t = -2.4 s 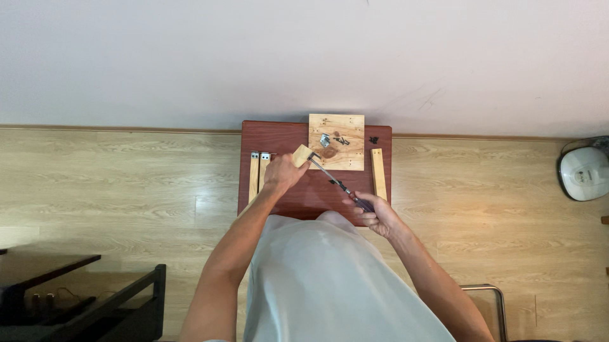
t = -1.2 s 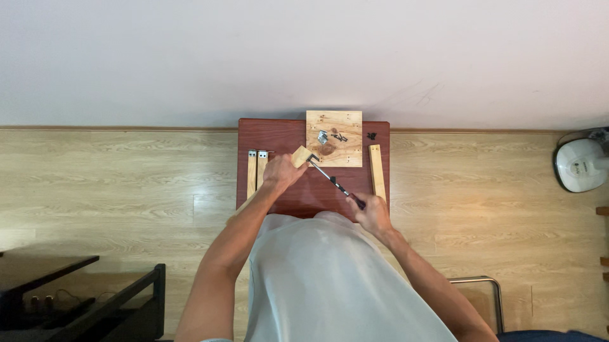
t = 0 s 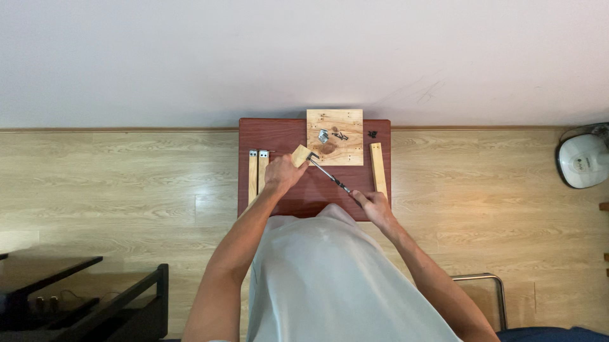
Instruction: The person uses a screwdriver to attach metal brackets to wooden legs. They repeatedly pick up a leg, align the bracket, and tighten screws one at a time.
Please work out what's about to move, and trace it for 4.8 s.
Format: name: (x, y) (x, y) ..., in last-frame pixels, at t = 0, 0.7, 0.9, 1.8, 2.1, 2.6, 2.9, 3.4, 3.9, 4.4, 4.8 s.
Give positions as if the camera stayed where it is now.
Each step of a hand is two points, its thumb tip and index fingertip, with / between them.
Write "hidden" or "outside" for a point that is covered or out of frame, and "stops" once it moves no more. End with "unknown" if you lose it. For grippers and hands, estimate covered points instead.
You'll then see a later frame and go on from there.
screwdriver with black and red handle: (341, 185) (344, 183) (344, 183) (347, 183) (357, 168) (334, 155) (332, 153) (328, 153) (328, 153) (333, 152) (326, 151)
wooden leg: (268, 184) (270, 185) (270, 184) (274, 187) (277, 188) (282, 190) (283, 190) (281, 190) (283, 192) stops
metal angle bracket: (313, 156) (313, 156) (313, 156) (315, 158) (322, 160) stops
left hand: (309, 164)/(292, 165) (308, 164)/(291, 168) (310, 163)/(293, 166) (311, 165)/(294, 169) (317, 166)/(303, 169) (323, 171)/(307, 171) stops
right hand: (352, 192)/(356, 204) (352, 194)/(361, 193) (353, 190)/(360, 193) (356, 199)/(368, 196) (355, 193)/(353, 191) (329, 167)/(334, 178) (327, 168)/(329, 171) (325, 169)/(326, 171) (325, 169)/(327, 170) (323, 168)/(327, 167) (325, 170)/(326, 165)

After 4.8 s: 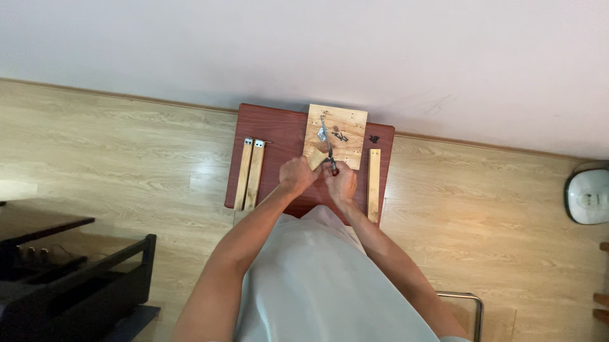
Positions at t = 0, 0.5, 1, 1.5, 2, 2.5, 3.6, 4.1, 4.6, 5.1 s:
screwdriver with black and red handle: (329, 149) (359, 143) (334, 162) (328, 161) (353, 128) (338, 137) (347, 154) (382, 163) (393, 168) (397, 159)
wooden leg: (283, 187) (302, 169) (301, 187) (297, 191) (303, 186) (311, 182) (330, 176) (370, 178) (387, 176) (391, 165)
metal angle bracket: (325, 161) (331, 137) (317, 150) (312, 155) (318, 152) (325, 147) (331, 126) stops
left hand: (322, 168)/(304, 167) (329, 141)/(313, 151) (318, 154)/(303, 169) (314, 159)/(299, 175) (320, 156)/(306, 173) (327, 149)/(312, 166) (339, 149)/(329, 162) (376, 155)/(359, 163) (387, 159)/(375, 163) (380, 159)/(377, 164)
right hand: (325, 168)/(327, 163) (347, 159)/(347, 160) (338, 170)/(339, 165) (336, 169)/(339, 165) (350, 139)/(355, 141) (331, 148)/(335, 145) (338, 167)/(341, 166) (371, 174)/(380, 174) (380, 178)/(394, 177) (383, 170)/(396, 172)

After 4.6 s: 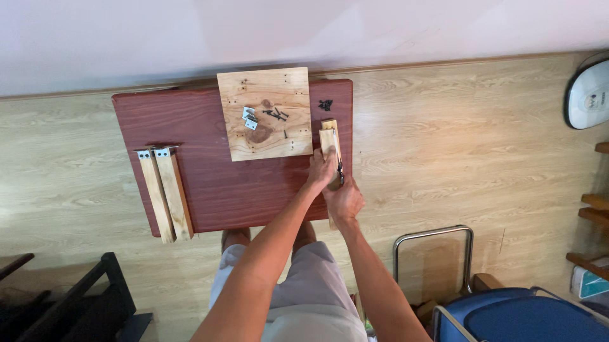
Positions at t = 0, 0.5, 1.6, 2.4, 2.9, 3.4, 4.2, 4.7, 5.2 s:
screwdriver with black and red handle: (340, 165) (344, 152) (280, 174) (280, 174) (257, 172) (273, 203) (283, 249) (283, 252) (290, 247)
wooden leg: (332, 179) (336, 163) (330, 180) stops
wooden leg with metal brackets: (156, 196) (156, 196) (151, 197) (145, 193) (200, 228) (227, 275) (194, 269) (202, 260) (180, 266)
left hand: (334, 147)/(322, 148) (325, 149)/(325, 150) (182, 177)/(167, 179) (162, 179)/(155, 180) (213, 210)/(207, 198) (249, 208)/(252, 186) (235, 207)/(228, 189) (244, 204)/(235, 191) (244, 213)/(231, 203)
right hand: (323, 183)/(341, 178) (328, 169)/(344, 167) (283, 189)/(287, 183) (285, 192)/(288, 186) (242, 182)/(250, 183) (250, 208)/(261, 208) (293, 275)/(303, 256) (294, 276)/(303, 260) (309, 261)/(306, 260)

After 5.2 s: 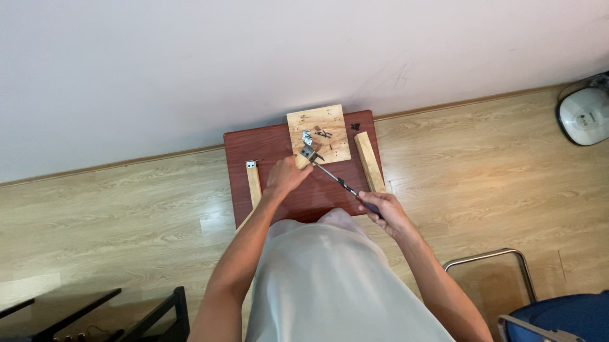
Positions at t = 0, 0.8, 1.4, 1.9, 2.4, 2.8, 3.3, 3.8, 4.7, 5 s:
right hand: (363, 194)/(360, 199) (356, 200)/(356, 194) (355, 202)/(354, 214) (357, 202)/(364, 202) (364, 191)/(355, 188) (358, 191)/(354, 204) (352, 197)/(359, 194) (366, 187)/(352, 195) (361, 195)/(358, 193) (367, 194)/(353, 202)

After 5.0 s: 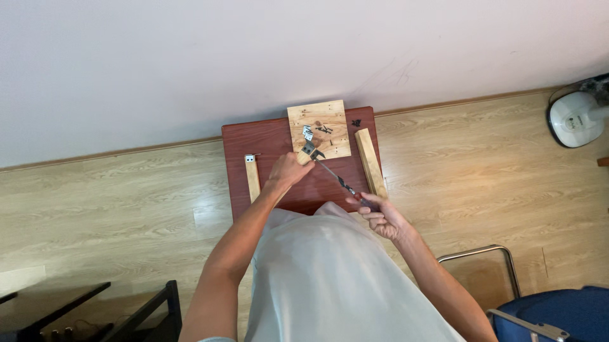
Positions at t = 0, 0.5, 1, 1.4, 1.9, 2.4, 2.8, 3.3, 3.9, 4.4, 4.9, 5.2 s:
right hand: (366, 192)/(352, 199) (354, 201)/(359, 194) (362, 191)/(351, 199) (358, 192)/(363, 184) (358, 189)/(347, 201) (354, 194)/(359, 186) (357, 188)/(355, 202) (353, 193)/(358, 193) (356, 191)/(355, 203) (356, 192)/(360, 189) (357, 192)/(360, 201) (354, 195)/(362, 195)

